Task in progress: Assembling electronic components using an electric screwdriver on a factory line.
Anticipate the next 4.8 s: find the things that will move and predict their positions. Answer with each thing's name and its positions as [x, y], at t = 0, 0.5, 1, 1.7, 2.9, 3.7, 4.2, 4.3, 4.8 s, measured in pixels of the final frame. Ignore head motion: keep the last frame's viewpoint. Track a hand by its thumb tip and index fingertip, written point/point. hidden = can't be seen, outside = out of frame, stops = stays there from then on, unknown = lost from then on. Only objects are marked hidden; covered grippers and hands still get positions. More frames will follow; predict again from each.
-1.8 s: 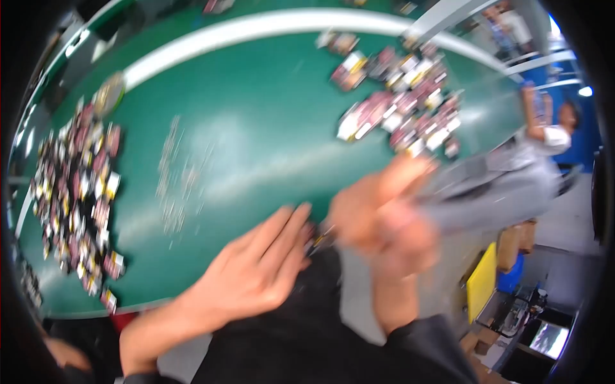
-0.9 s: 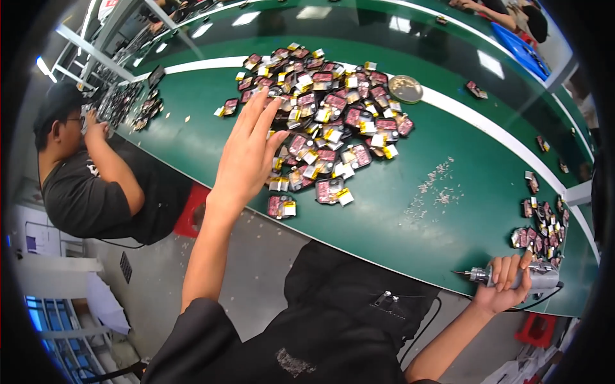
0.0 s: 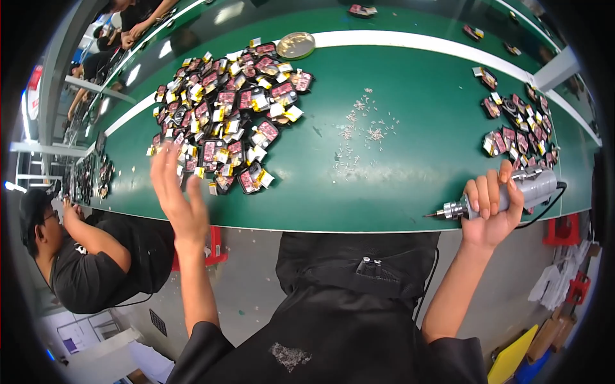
grey electric screwdriver: [500, 197] [502, 197] [496, 229] [479, 229] [503, 215] [505, 223] [484, 253] [483, 249] [482, 248]
black module with red circuit board: [362, 11] [362, 11] [362, 11] [362, 11] [362, 11] [427, 116] [454, 209] [452, 208] [450, 204]
left hand: [196, 169]/[177, 145] [317, 191]/[326, 181] [389, 218]/[388, 224] [382, 214]/[388, 227] [372, 96]/[363, 63] [412, 117]/[447, 104] [427, 220]/[448, 202] [427, 216]/[447, 199] [426, 225]/[434, 205]
right hand: [514, 181]/[507, 179] [514, 184]/[508, 183] [532, 217]/[528, 213] [524, 221]/[518, 212] [522, 204]/[516, 200] [500, 209]/[495, 207] [482, 248]/[476, 245] [473, 243]/[467, 239] [469, 237]/[458, 233]

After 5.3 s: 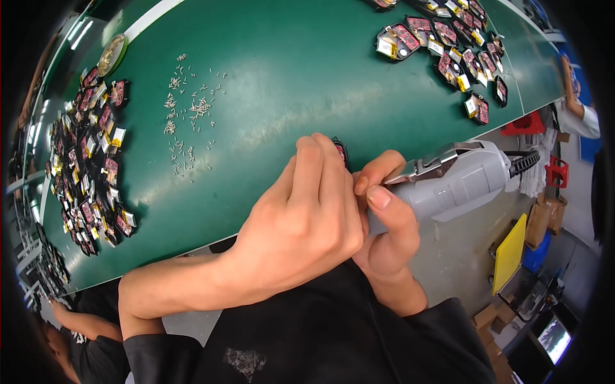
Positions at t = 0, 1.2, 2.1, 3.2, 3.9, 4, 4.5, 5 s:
grey electric screwdriver: [423, 192] [429, 127] [420, 121] [437, 127] [430, 133] [426, 153] [402, 216] [403, 250]
left hand: [315, 187]/[309, 166] [303, 195]/[317, 160] [98, 163]/[84, 136] [162, 100]/[151, 101] [169, 134]/[164, 132] [199, 173]/[194, 173] [230, 227]/[246, 221] [255, 229]/[259, 227]
right hand: [377, 188]/[366, 181] [497, 70]/[459, 87] [428, 93]/[416, 82] [436, 103]/[424, 97] [442, 102]/[428, 93] [457, 119]/[446, 110] [517, 190]/[501, 172] [514, 247]/[502, 221]

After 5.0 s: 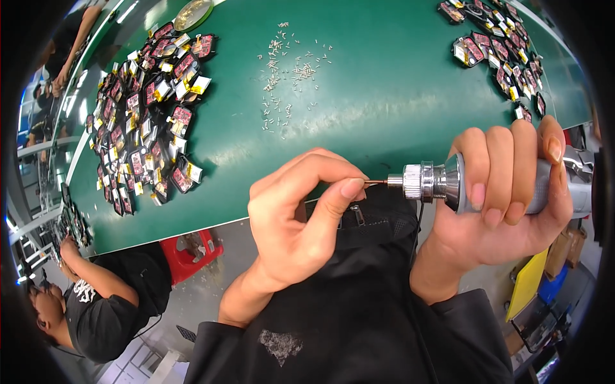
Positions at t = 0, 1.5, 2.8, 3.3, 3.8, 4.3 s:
grey electric screwdriver: [502, 182] [493, 157] [524, 120] [506, 115] [531, 96] [492, 117]
black module with red circuit board: hidden [403, 104] [419, 138] [417, 141] [414, 143] hidden
left hand: [359, 180]/[355, 184] [376, 114]/[401, 89] [376, 171]/[395, 137] [378, 172]/[396, 139] [383, 170]/[395, 139] [145, 97]/[130, 67]
right hand: [565, 172]/[557, 151] [506, 133]/[499, 126] [566, 98]/[545, 81] [539, 83]/[517, 78] [510, 72]/[495, 84] [500, 96]/[492, 91]

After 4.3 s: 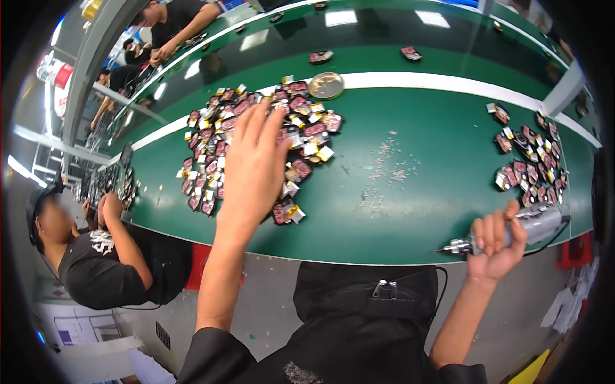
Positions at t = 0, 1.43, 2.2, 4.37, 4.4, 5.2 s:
grey electric screwdriver: [507, 232] [507, 251] [510, 249] [480, 275] [480, 272] [515, 239]
black module with red circuit board: [321, 57] [321, 57] [321, 57] [459, 241] [459, 240] [453, 243]
left hand: [282, 139]/[283, 110] [419, 244]/[418, 254] [426, 245]/[416, 249] [427, 249]/[445, 235] [426, 250]/[445, 235] [420, 255]/[443, 240]
right hand: [516, 218]/[512, 214] [541, 240]/[536, 230] [537, 239]/[531, 233] [471, 262]/[466, 258] [472, 262]/[466, 257] [541, 220]/[529, 219]

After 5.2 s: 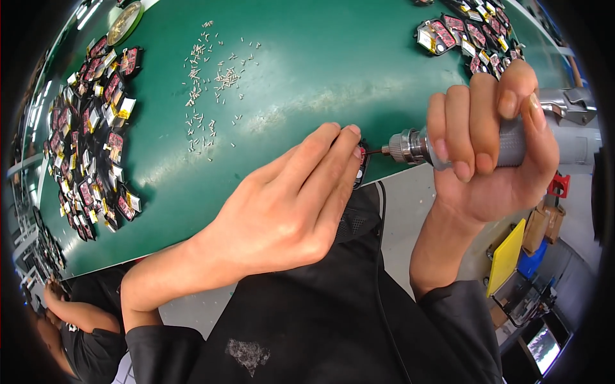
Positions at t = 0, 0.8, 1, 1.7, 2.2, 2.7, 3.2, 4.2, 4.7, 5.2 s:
grey electric screwdriver: [492, 142] [525, 146] [470, 128] [466, 139] [483, 183] [475, 184] [472, 193] [486, 199] [477, 205] [476, 221]
black module with red circuit board: [360, 159] [133, 172] hidden hidden hidden hidden hidden hidden hidden hidden
left hand: [318, 181]/[347, 151] [180, 172]/[170, 132] [92, 128]/[83, 97] [160, 59]/[154, 55] [260, 188]/[256, 186] [265, 197]/[286, 209] [276, 206]/[290, 217] [291, 191]/[300, 202] [283, 200]/[299, 213] [299, 197]/[301, 212]
right hand: [540, 110]/[520, 105] [553, 130]/[540, 106] [482, 113]/[465, 98] [468, 116]/[455, 112] [553, 158]/[545, 144] [550, 162]/[544, 143] [548, 175]/[541, 152] [555, 189]/[549, 166] [552, 191]/[545, 168] [549, 217]/[544, 195]

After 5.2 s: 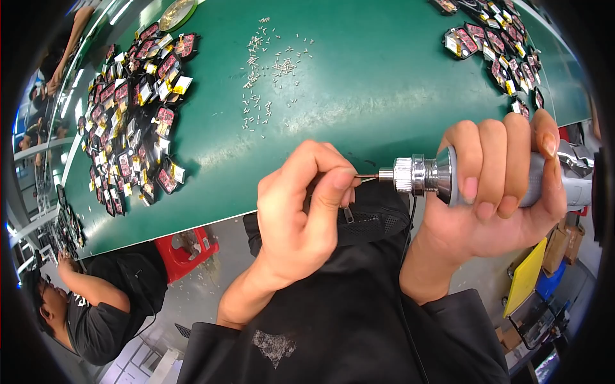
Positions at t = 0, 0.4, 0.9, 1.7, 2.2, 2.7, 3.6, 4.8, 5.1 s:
grey electric screwdriver: [502, 177] [496, 148] [483, 133] [480, 128] [478, 171] [455, 179] [456, 175] [494, 118] [499, 107]
black module with red circuit board: [111, 52] [111, 52] [142, 16] outside [397, 134] [398, 134] [401, 129] [396, 135] [392, 130]
left hand: [350, 168]/[349, 184] [337, 152]/[346, 154] [104, 56]/[96, 55] [194, 11]/outside [357, 164]/[393, 119] [356, 151]/[389, 120] [357, 164]/[384, 131] [360, 167]/[374, 144] [358, 164]/[378, 133]
right hand: [559, 168]/[550, 147] [546, 132]/[538, 119] [493, 111]/[487, 109] [493, 105]/[486, 106] [487, 157]/[479, 156] [450, 165]/[436, 167] [440, 164]/[426, 158] [541, 99]/[521, 99] [524, 72]/[508, 91]

